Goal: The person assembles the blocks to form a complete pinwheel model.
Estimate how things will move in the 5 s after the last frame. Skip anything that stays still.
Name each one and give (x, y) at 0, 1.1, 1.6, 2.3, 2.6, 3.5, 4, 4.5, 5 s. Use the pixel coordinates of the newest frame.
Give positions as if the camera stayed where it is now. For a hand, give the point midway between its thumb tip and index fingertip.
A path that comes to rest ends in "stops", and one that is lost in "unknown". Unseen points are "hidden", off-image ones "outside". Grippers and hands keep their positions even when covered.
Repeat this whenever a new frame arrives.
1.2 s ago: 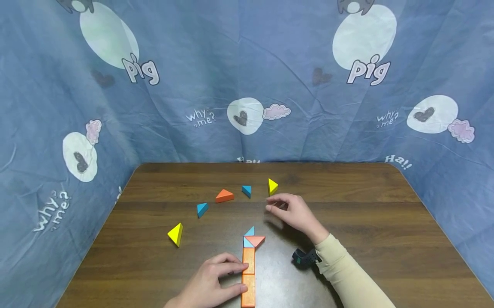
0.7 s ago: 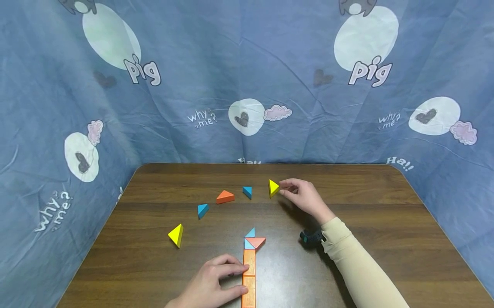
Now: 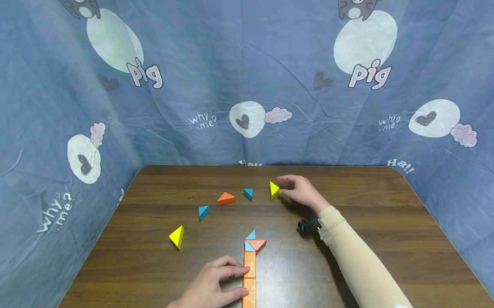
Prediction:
yellow triangular block: (274, 189) (275, 191) (273, 193) (274, 197) (270, 201) (252, 213) (247, 223) stops
right hand: (270, 185) (268, 188) (268, 188) (269, 192) (265, 196) (247, 207) (241, 216) stops

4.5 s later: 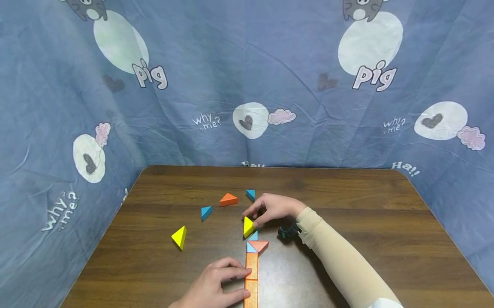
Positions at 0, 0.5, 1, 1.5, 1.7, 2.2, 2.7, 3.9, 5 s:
right hand: (241, 220) (241, 220) (240, 220) (242, 222) (242, 222) (242, 220) (252, 214) (247, 272) (247, 272)

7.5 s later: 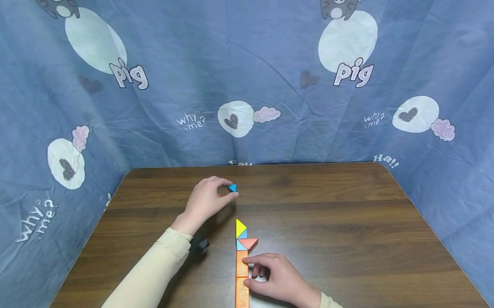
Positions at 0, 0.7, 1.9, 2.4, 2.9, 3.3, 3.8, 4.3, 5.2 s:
small blue triangular block: (233, 188) (224, 211) (228, 231) (228, 232) (229, 233) stops
left hand: (228, 189) (219, 213) (223, 232) (223, 232) (221, 230) (223, 230) (224, 230) (216, 220) (199, 197)

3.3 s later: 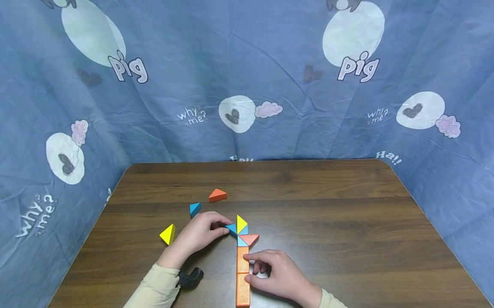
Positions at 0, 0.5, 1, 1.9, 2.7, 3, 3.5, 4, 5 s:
red-orange triangular block: (218, 195) (218, 195) (218, 195) (218, 195) (218, 195) (218, 195) (216, 191) (211, 194) (214, 216)
left hand: (224, 226) (225, 226) (217, 216) (200, 193) (206, 198) (205, 198) (203, 197) (198, 201) (201, 222)

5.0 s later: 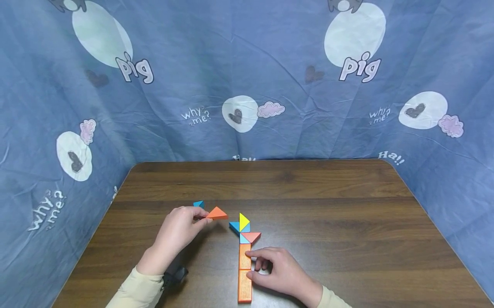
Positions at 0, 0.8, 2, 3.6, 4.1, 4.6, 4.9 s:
red-orange triangular block: (217, 213) (224, 229) (229, 231) stops
left hand: (205, 220) (211, 233) (216, 236) (208, 225) (194, 212) (190, 206) (190, 206)

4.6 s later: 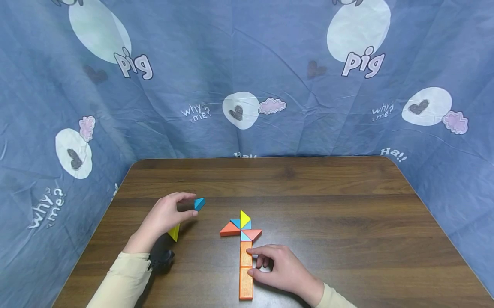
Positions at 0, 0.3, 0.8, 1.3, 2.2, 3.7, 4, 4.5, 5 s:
small blue triangular block: (199, 204) (199, 204) (198, 203) (199, 203) (198, 201) (221, 230) (224, 234) (229, 238) (232, 240)
left hand: (190, 204) (191, 203) (191, 204) (192, 205) (192, 205) (212, 232) (216, 237) (221, 240) (223, 241)

